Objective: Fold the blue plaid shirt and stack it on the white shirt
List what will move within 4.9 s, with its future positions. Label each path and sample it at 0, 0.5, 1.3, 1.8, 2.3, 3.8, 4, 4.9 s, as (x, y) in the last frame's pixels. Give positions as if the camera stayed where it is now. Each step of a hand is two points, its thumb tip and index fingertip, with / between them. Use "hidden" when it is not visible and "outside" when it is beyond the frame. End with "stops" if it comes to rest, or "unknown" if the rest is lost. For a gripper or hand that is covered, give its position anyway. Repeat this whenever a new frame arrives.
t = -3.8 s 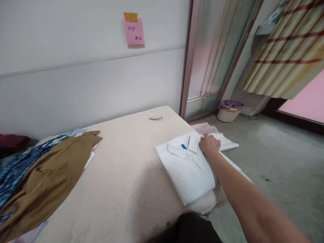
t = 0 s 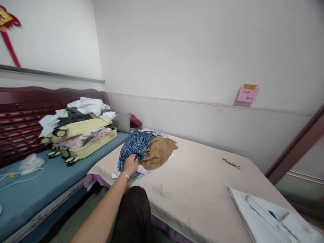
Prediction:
blue plaid shirt: (136, 146) (141, 149) (144, 162) (150, 166) (175, 176) (168, 166) (168, 166) (166, 165)
left hand: (136, 159)/(137, 155) (150, 175)/(153, 166) (148, 220)/(155, 208) (149, 216)/(155, 202) (149, 210)/(156, 200) (165, 166)/(164, 170) (164, 163)/(162, 168) (168, 168)/(163, 172)

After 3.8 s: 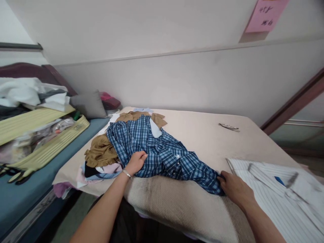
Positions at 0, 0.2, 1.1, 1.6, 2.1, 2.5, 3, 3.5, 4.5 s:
left hand: (146, 155)/(146, 160) (144, 153)/(143, 159) (150, 157)/(146, 163) (152, 159)/(146, 163) (152, 162)/(147, 165) (153, 164)/(150, 166) (151, 169)/(150, 168) (152, 169)/(149, 169) (155, 173)/(155, 171)
right hand: (220, 177)/(220, 181) (221, 177)/(221, 181) (216, 176)/(221, 183) (214, 170)/(218, 180) (214, 174)/(215, 179) (213, 172)/(214, 178) (221, 181)/(221, 184) (223, 177)/(222, 179) (219, 179)/(216, 179)

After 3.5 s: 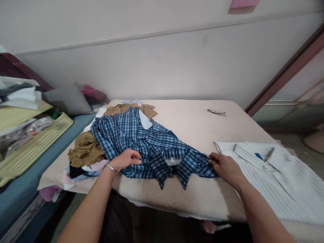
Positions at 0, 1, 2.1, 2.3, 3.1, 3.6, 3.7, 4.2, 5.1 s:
blue plaid shirt: (146, 146) (145, 145) hidden hidden (230, 71) (176, 139) (177, 139) (178, 143) (175, 147)

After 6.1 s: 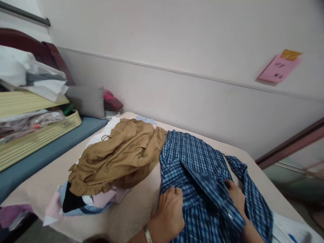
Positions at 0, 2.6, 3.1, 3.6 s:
blue plaid shirt: (202, 186) (196, 186) (191, 187) (194, 181)
right hand: (223, 182)/(222, 181) (185, 136)/(185, 137) (177, 138)/(178, 138) (174, 143)/(176, 140)

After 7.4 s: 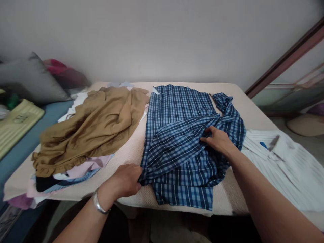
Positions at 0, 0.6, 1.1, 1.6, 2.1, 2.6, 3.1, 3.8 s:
blue plaid shirt: (185, 140) (185, 141) (187, 141) (182, 143) (181, 139) (176, 135) (172, 132) (176, 125)
left hand: (139, 183)/(138, 179) (142, 155)/(146, 156) (145, 167)/(148, 168) (157, 163)/(158, 161) (164, 172)/(160, 165) (155, 162)/(155, 157) (154, 159)/(154, 157) (149, 158)/(151, 148)
right hand: (201, 138)/(204, 132) (203, 138)/(206, 134) (209, 138)/(210, 133) (214, 126)/(220, 123) (219, 104)/(221, 101) (164, 95)/(163, 93) (153, 101)/(152, 99) (154, 98)/(156, 95)

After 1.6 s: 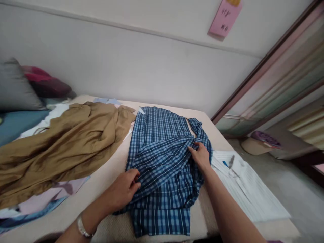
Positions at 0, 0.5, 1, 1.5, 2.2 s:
blue plaid shirt: (163, 162) (162, 159) (158, 155) (154, 151) (158, 145)
left hand: (138, 185)/(138, 183) (144, 195)/(141, 187) (136, 184)/(136, 178) (135, 180)/(135, 178) (129, 179)/(133, 167)
right hand: (189, 147)/(194, 144) (192, 129)/(193, 126) (149, 116)/(148, 114) (138, 120)/(138, 118) (140, 117)/(142, 115)

